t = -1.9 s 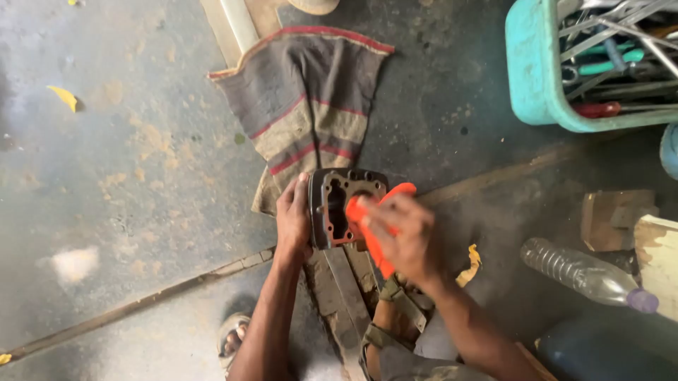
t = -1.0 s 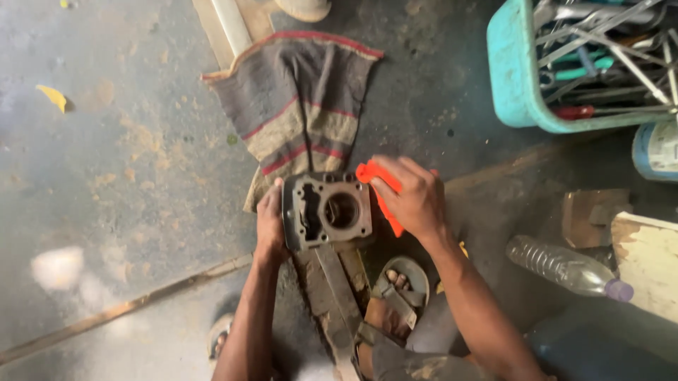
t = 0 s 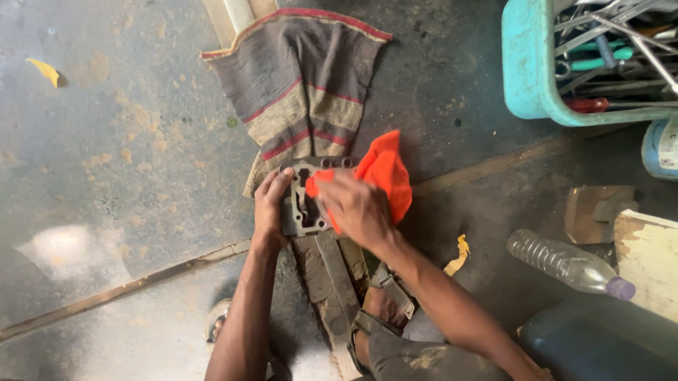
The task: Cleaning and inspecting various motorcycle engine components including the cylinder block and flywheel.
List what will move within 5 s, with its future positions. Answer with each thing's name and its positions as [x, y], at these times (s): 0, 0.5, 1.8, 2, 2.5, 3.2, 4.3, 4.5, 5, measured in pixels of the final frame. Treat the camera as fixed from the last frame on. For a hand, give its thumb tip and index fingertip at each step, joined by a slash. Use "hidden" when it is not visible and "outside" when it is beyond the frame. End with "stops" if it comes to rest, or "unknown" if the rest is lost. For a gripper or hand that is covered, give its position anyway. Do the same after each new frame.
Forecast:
metal engine cylinder block: [312, 197] [315, 194] [318, 195] [319, 192] [318, 191] [320, 191] [320, 192] [324, 188] [340, 187]
orange cloth: [379, 180] [380, 184] [381, 182] [382, 181] [382, 180] [385, 180] [377, 175] [379, 171] [389, 200]
left hand: [286, 171]/[293, 167] [289, 170]/[296, 170] [296, 164]/[301, 164] [297, 163]/[301, 164] [298, 162]/[301, 161] [301, 161]/[306, 165] [296, 154]/[304, 159] [299, 151]/[308, 157] [307, 156]/[313, 158]
right hand: [322, 195]/[319, 186] [334, 187]/[327, 170] [327, 191]/[326, 171] [327, 189]/[327, 171] [326, 185]/[327, 170] [330, 190]/[329, 176] [316, 172]/[318, 159] [330, 155]/[327, 143] [339, 222]/[335, 213]

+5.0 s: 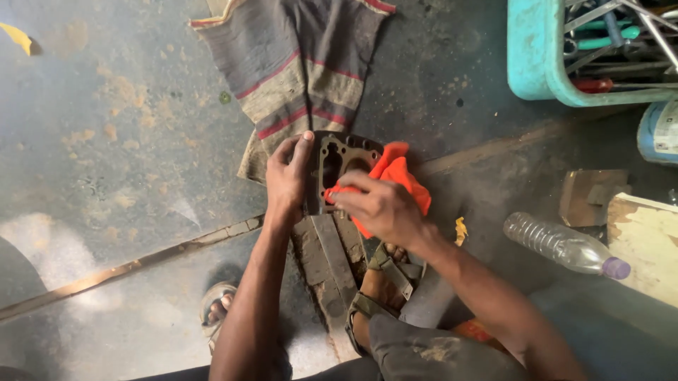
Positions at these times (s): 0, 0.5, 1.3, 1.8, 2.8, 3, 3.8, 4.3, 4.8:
metal engine cylinder block: [339, 169] [324, 170] [328, 169] [329, 167] [320, 160] [317, 158] [319, 156] [310, 149] [308, 152]
orange cloth: [392, 184] [429, 176] [402, 140] [382, 234] [395, 180] [367, 198] [403, 209] [440, 186] [440, 186]
left hand: [306, 135]/[311, 138] [275, 131]/[294, 140] [292, 137]/[298, 136] [293, 135]/[291, 133] [269, 129]/[287, 136] [267, 131]/[282, 136] [264, 127]/[283, 132] [254, 130]/[275, 130] [251, 128]/[269, 134]
right hand: [339, 206]/[335, 196] [393, 177]/[397, 163] [411, 129]/[413, 110] [380, 220]/[375, 198] [397, 152]/[394, 131] [353, 190]/[356, 173] [409, 183]/[420, 160] [435, 267]/[470, 242] [435, 260]/[448, 243]

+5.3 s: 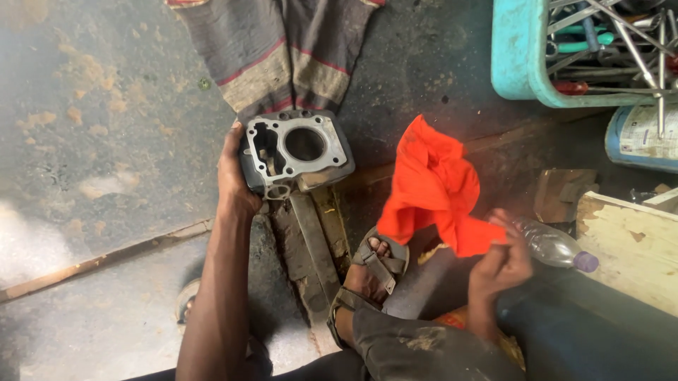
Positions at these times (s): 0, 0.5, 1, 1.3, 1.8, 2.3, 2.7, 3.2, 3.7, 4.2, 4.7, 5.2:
metal engine cylinder block: [297, 151] [303, 150] [311, 159] [322, 156] [320, 154] [316, 156] stops
orange cloth: [434, 188] [439, 165] stops
left hand: [238, 125]/[259, 127] [254, 131]/[263, 131] [275, 157]/[265, 155] [295, 159]/[276, 154] [290, 159]/[275, 153] [277, 160]/[267, 155] [267, 164]/[268, 158] [264, 162]/[266, 157] [265, 162]/[267, 158] [262, 160]/[267, 156] [258, 160]/[266, 157] [259, 154]/[269, 148]
right hand: [500, 234]/[494, 228] [360, 166]/[371, 154] [369, 162]/[373, 153] [374, 157]/[376, 159] [372, 156]/[374, 155] [370, 158]/[370, 156] [370, 159]/[371, 157] [355, 172]/[357, 169] [369, 152]/[369, 153] [362, 177]/[357, 175] [378, 144]/[378, 146] [403, 153]/[405, 149]

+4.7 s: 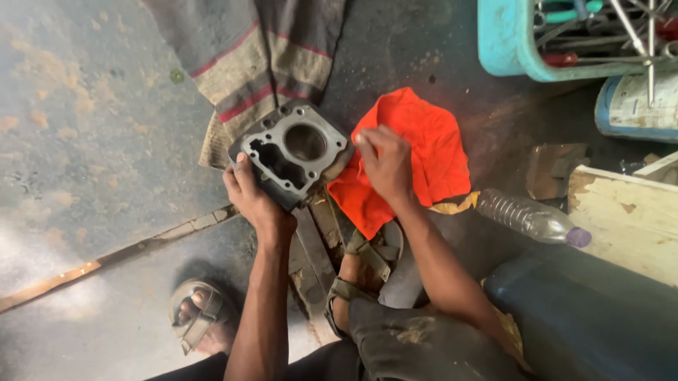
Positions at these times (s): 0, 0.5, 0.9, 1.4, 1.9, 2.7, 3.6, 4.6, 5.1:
metal engine cylinder block: [291, 152] [293, 153] [310, 168] [309, 155] [315, 147] [310, 161] [315, 201] [314, 162] [311, 159]
orange cloth: [411, 155] [411, 155] [411, 155] [399, 148] [394, 159] [398, 162] [405, 168] [387, 185] [399, 174]
left hand: [238, 157]/[247, 154] [239, 152]/[250, 144] [292, 157]/[278, 134] [314, 128]/[311, 101] [324, 141]/[319, 124] [329, 168]/[318, 131] [316, 234]/[340, 197] [287, 196]/[315, 197] [274, 199]/[311, 192]
right hand: [360, 136]/[360, 139] [386, 144]/[388, 140] [389, 142]/[403, 106] [420, 172]/[414, 142] [313, 229]/[314, 192] [305, 207]/[311, 196] [335, 251]/[338, 246] [336, 252]/[334, 242] [428, 197]/[423, 189]

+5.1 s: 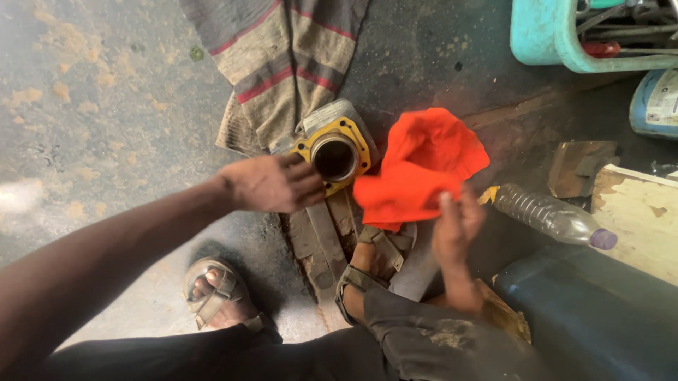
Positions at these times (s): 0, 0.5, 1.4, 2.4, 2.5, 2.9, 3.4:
metal engine cylinder block: [328, 150] [320, 143] [318, 135] [323, 137] [324, 140] [313, 144] [326, 138]
orange cloth: [422, 167] [408, 156] [403, 147] [408, 154] [412, 153] [405, 157] [455, 98]
left hand: [290, 189]/[328, 184] [309, 186]/[315, 115] [312, 184]/[290, 107] [313, 188]/[296, 110] [311, 188]/[297, 109] [294, 188]/[281, 109] [293, 176]/[287, 97]
right hand: [447, 192]/[441, 184] [347, 177]/[330, 161] [349, 203]/[338, 180] [394, 190]/[394, 165] [396, 164]/[403, 136] [379, 179]/[384, 159] [462, 126]/[474, 105]

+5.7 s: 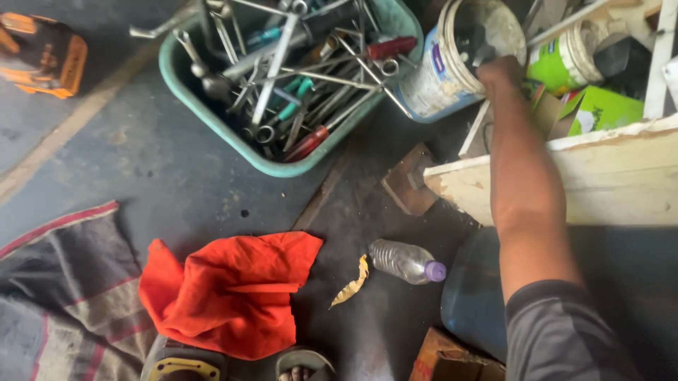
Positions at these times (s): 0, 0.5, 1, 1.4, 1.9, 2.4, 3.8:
metal ring with bolt holes: hidden [514, 55] [549, 29] [500, 23] [267, 201] [269, 228] [208, 250]
right hand: [500, 49]/[506, 54] [540, 42]/[521, 50] [591, 29]/[577, 23] [560, 22]/[540, 20] [321, 196]/[280, 189] [279, 254]/[270, 224] [490, 11]/outside

